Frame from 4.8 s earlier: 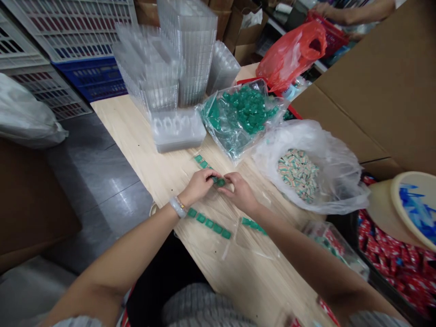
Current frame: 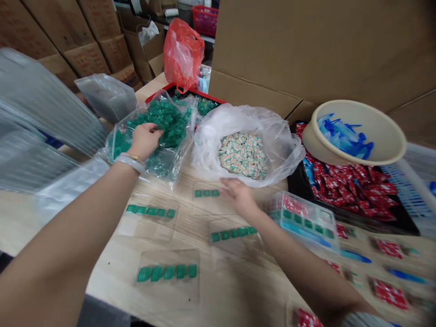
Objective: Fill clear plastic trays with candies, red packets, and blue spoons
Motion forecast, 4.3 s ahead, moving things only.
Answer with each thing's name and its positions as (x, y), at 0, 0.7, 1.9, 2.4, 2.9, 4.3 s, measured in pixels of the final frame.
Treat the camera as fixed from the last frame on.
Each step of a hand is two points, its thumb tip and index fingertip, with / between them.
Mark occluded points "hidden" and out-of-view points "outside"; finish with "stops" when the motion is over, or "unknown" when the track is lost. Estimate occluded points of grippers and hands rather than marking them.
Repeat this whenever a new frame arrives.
green square candy: hidden hidden (179, 153) (253, 199) (234, 195) (243, 195)
green square candy: hidden hidden (155, 158) (225, 194) stops
left hand: (162, 131)/(160, 129) (150, 143)/(151, 136) (153, 159)/(154, 151) (225, 198)/(228, 193) (228, 196)/(229, 196) (232, 203)/(233, 192)
right hand: (226, 186)/(222, 180) (177, 141)/(173, 141) (184, 155)/(180, 148) (254, 201)/(257, 196) (238, 198)/(231, 193) (242, 195)/(243, 194)

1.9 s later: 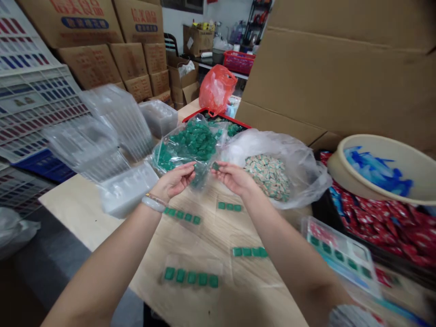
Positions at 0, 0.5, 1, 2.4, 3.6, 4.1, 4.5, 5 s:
clear tray with green candies: (192, 282) (192, 282) (192, 282) (192, 282) (192, 282) (195, 291) (192, 225) (188, 224)
clear tray with green candies: (252, 259) (252, 259) (252, 259) (252, 259) (252, 259) (254, 262) (239, 239) (242, 243)
green square candy: (215, 166) (281, 218) (259, 213) (270, 214) (252, 211) (258, 217) (258, 217) hidden
green square candy: (195, 168) (252, 209) (253, 210) (252, 211) hidden hidden hidden hidden
left hand: (193, 168)/(195, 162) (252, 213)/(255, 209) (254, 213)/(253, 213) (258, 219)/(260, 209) (248, 215)/(251, 211) outside/(198, 297) (187, 260)/(197, 229) (127, 204)/(130, 189)
right hand: (220, 168)/(217, 162) (283, 220)/(285, 216) (263, 217)/(256, 211) (269, 213)/(269, 213) (256, 214)/(253, 210) (244, 298)/(242, 261) (233, 261)/(231, 238) (148, 204)/(144, 198)

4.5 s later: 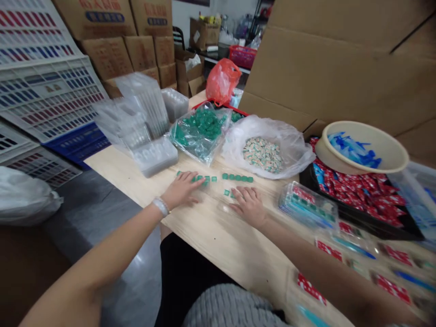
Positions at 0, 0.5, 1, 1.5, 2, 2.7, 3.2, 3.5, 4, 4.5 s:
clear plastic tray: hidden hidden (157, 154) (182, 177) (191, 219) (191, 219) (205, 230) (199, 233) (201, 221) (201, 221)
left hand: (198, 202)/(206, 182) (153, 163)/(154, 155) (153, 163)/(154, 159) (147, 155)/(149, 142) (154, 163)/(159, 156) (155, 161)/(156, 148) (188, 246)/(204, 237) (188, 247)/(201, 223) (197, 149)/(198, 146) (210, 125)/(208, 121)
right hand: (232, 206)/(231, 193) (170, 162)/(167, 159) (164, 158)/(164, 161) (183, 195)/(182, 195) (161, 159)/(161, 160) unknown

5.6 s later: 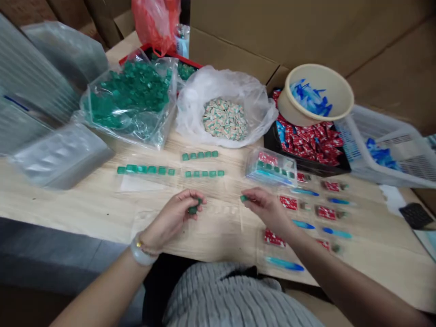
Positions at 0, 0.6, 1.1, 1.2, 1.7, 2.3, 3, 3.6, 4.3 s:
green square candy: (243, 198) (233, 212) (235, 214) (235, 214) (235, 211) (236, 215) (236, 219) stops
green square candy: (193, 209) (217, 213) (222, 213) (226, 210) (237, 208) (226, 215) stops
left hand: (201, 203)/(203, 198) (227, 222)/(228, 212) (230, 217)/(229, 208) (233, 217)/(232, 208) (222, 210)/(222, 213) (219, 211)/(221, 214) (195, 189)/(191, 182) (197, 197)/(201, 183) (209, 217)/(206, 210)
right hand: (243, 201)/(240, 194) (240, 219)/(234, 214) (242, 214)/(235, 208) (240, 216)/(233, 208) (241, 212)/(233, 207) (227, 220)/(223, 215) (198, 28)/(194, 32) (207, 198)/(196, 194) (219, 216)/(217, 215)

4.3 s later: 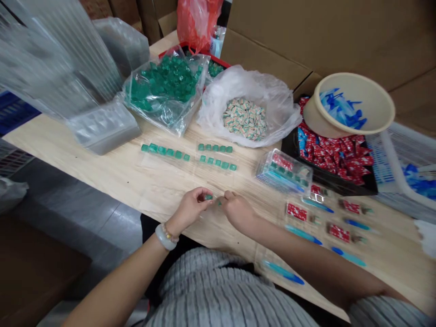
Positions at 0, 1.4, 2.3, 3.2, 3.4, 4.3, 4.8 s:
left hand: (214, 201)/(213, 195) (158, 86)/(160, 84) (182, 136)/(181, 127) (205, 211)/(209, 203) (205, 211)/(209, 203) (165, 199)/(168, 187) (167, 198)/(171, 189)
right hand: (223, 205)/(221, 205) (184, 84)/(180, 86) (183, 137)/(185, 132) (214, 196)/(207, 193) (211, 199)/(205, 199) (186, 198)/(186, 198) (182, 200)/(184, 200)

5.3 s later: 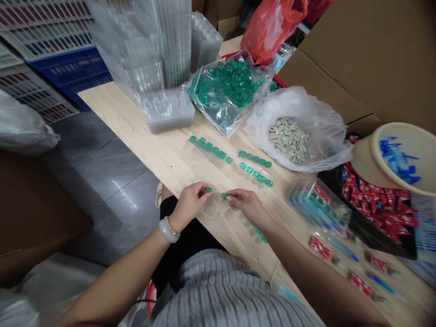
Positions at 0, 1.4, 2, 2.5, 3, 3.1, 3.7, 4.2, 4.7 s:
green square candy: (209, 190) (221, 200) (223, 198) (246, 148) hidden hidden hidden hidden hidden
left hand: (212, 194)/(212, 190) (221, 202)/(227, 195) (222, 200)/(224, 195) (215, 162)/(219, 151) (233, 86)/(236, 87) (240, 80)/(243, 81) (236, 75)/(240, 72) (230, 50)/(237, 52) (222, 80)/(224, 77)
right hand: (226, 198)/(224, 198) (225, 198)/(223, 201) (227, 195)/(222, 203) (247, 151)/(246, 152) (247, 90)/(244, 89) (244, 97)/(241, 94) (255, 96)/(258, 92) (255, 86)/(256, 87) (231, 85)/(230, 84)

